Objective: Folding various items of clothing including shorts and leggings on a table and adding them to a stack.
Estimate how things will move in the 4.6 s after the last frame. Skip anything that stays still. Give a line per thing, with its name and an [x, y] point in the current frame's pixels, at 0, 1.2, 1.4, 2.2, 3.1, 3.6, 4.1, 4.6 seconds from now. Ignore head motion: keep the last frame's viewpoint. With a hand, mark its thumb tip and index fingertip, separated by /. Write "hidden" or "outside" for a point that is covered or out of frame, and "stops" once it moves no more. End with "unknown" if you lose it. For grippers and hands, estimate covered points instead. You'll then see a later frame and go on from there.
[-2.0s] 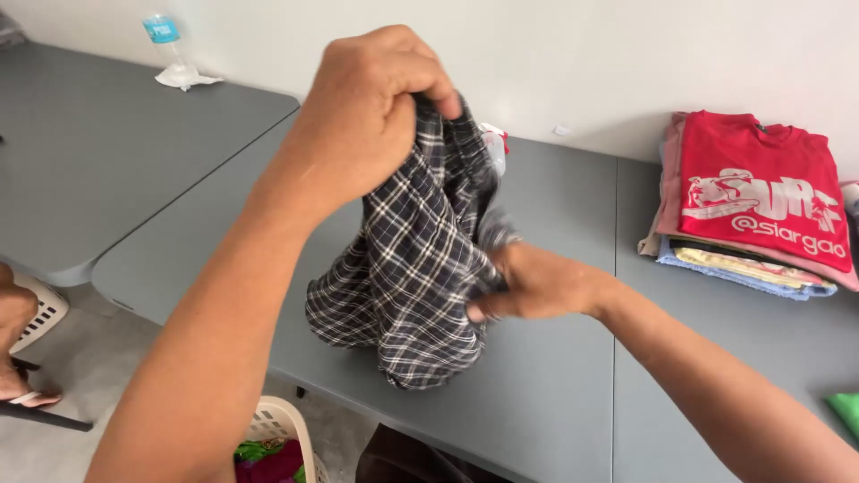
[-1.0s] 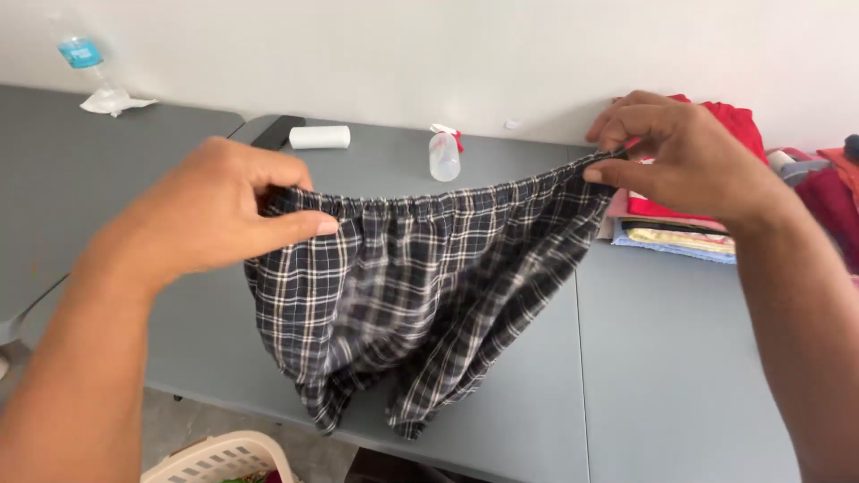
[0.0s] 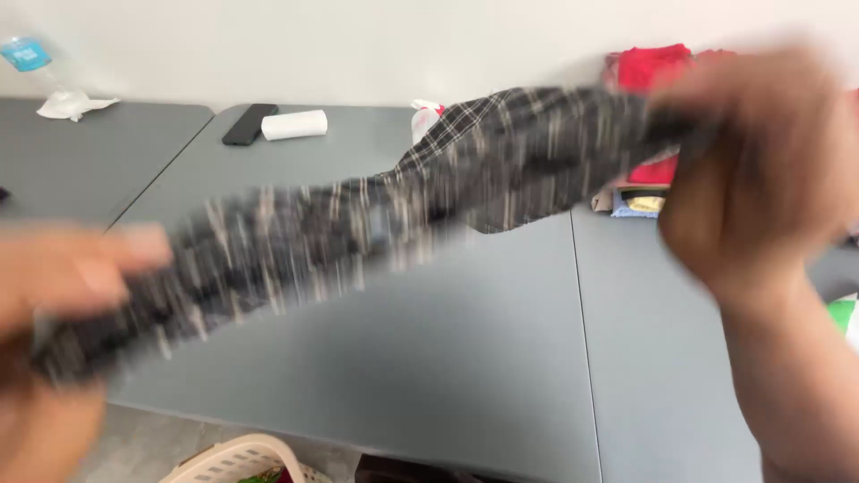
black and white plaid shorts: [409, 208] [376, 307] [392, 300] [409, 336] [357, 307] [344, 312] [341, 309] [340, 318]
left hand: [93, 334]/[107, 291] [395, 354]/[383, 310] [390, 356]/[381, 294] [353, 331]/[322, 299] [314, 301]/[278, 280] [475, 342]/[468, 302] [474, 352]/[465, 309] [471, 356]/[469, 314]
right hand: [734, 92]/[668, 101] [494, 258]/[500, 254] [541, 274]/[545, 260] [479, 296]/[462, 265] [515, 257]/[522, 268] [512, 368]/[515, 371] [513, 384]/[511, 391] [495, 430]/[484, 390]

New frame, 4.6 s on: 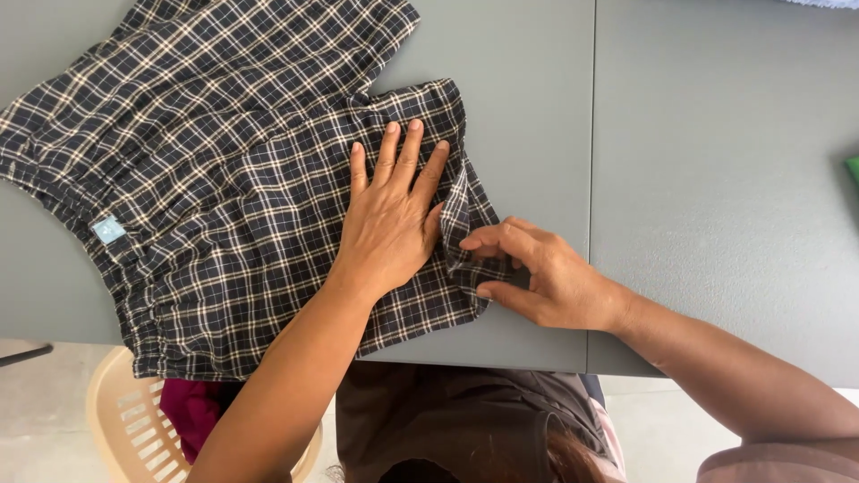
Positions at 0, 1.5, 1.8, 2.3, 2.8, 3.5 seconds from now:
black and white plaid shorts: [255, 168] [306, 156] [314, 151] [369, 194] [325, 97] [371, 139]
left hand: [449, 201]/[445, 144] [267, 328]/[235, 255] [208, 322]/[210, 256] [233, 363]/[244, 338] [126, 192]/[103, 181] [285, 223]/[252, 176]
right hand: [481, 290]/[467, 247] [526, 265]/[494, 249] [538, 253]/[507, 239] [670, 247]/[638, 247] outside [452, 167]/[440, 101]

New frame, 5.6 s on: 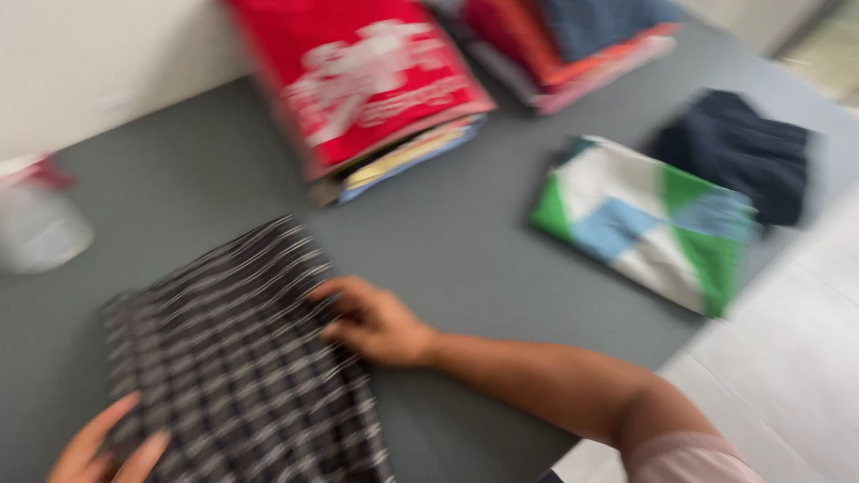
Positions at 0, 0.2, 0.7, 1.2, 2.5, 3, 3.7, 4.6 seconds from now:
black and white plaid shorts: [242, 369] [257, 418] outside outside [258, 385] [289, 346] [579, 104] outside
left hand: [165, 437]/[142, 400] [162, 453]/[160, 422] outside outside [224, 415]/[191, 459] [210, 378]/[186, 334] [578, 42]/outside outside
right hand: [327, 332]/[313, 298] [322, 343]/[305, 307] [320, 409]/[287, 370] outside [401, 368]/[378, 363] [445, 268]/[431, 261] [440, 270]/[439, 268] unknown

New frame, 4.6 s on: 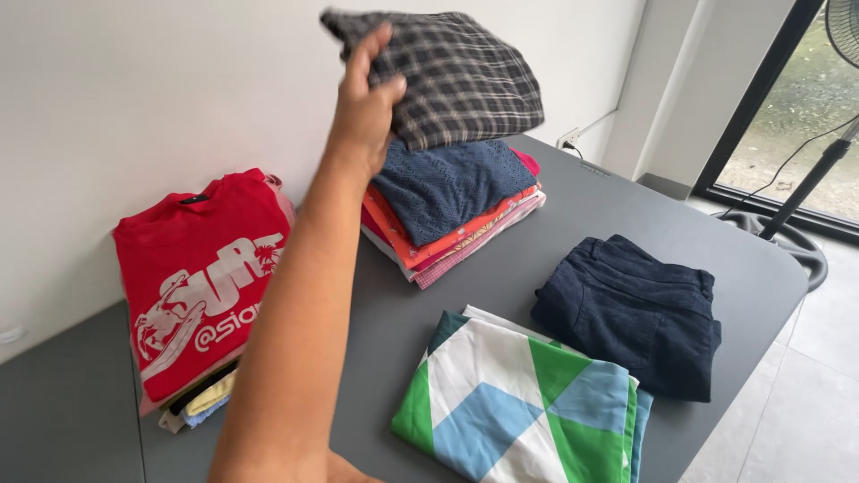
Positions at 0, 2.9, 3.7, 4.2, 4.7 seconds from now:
black and white plaid shorts: [450, 78] [365, 193] stops
green, white and blue patterned cloth: [523, 402] [515, 395] [365, 419] [364, 417] [370, 425]
folded navy shorts: [631, 315] [631, 315] [631, 315] [625, 312] [628, 403]
left hand: [400, 86]/[391, 27] outside [301, 436]/[264, 423] [303, 420]/[287, 423] [296, 433]/[293, 425]

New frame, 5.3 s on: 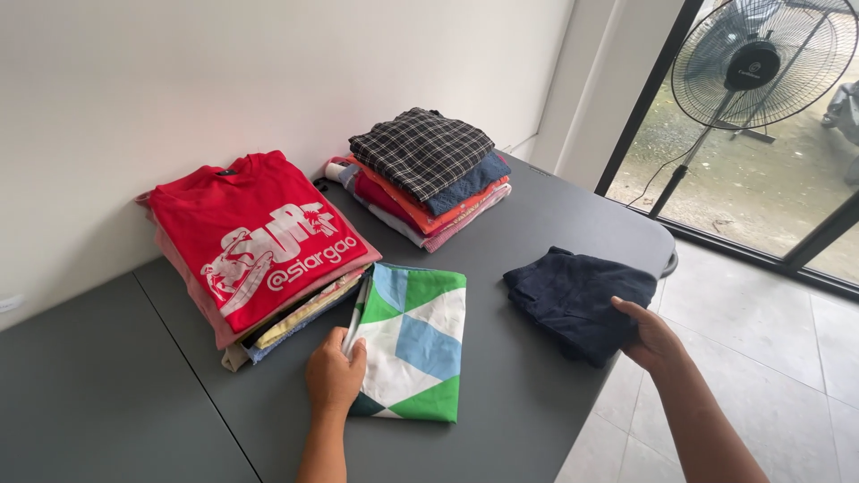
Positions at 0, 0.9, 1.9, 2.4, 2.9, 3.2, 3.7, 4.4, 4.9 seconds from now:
green, white and blue patterned cloth: [407, 342] [413, 335] [418, 336] [434, 354] [460, 376] [459, 343] [494, 166] [460, 132] [459, 126]
folded navy shorts: [580, 302] [455, 73] [444, 143] stops
left hand: [360, 342]/[351, 341] [362, 338]/[350, 343] [368, 335]/[355, 337] [403, 358]/[386, 359] [438, 367]/[428, 355] [449, 319]/[441, 300] [497, 139]/[492, 130] [421, 145]/[395, 149] [420, 122]/[399, 87]
right hand: [612, 299]/[606, 298] [482, 85]/[480, 68] [482, 263]/[482, 245] [484, 265]/[481, 249] [485, 266]/[481, 251] [483, 268]/[479, 253] [488, 265]/[483, 255] [491, 262]/[480, 252] [485, 265]/[477, 251]

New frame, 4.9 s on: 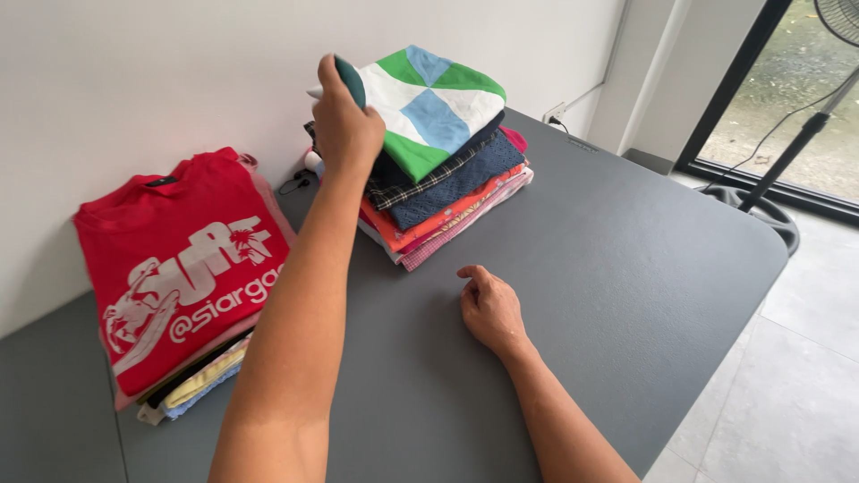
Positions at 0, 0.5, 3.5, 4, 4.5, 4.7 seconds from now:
green, white and blue patterned cloth: [423, 107] [399, 103] hidden hidden hidden hidden
left hand: [365, 107]/[324, 61] [348, 127]/[299, 108] unknown

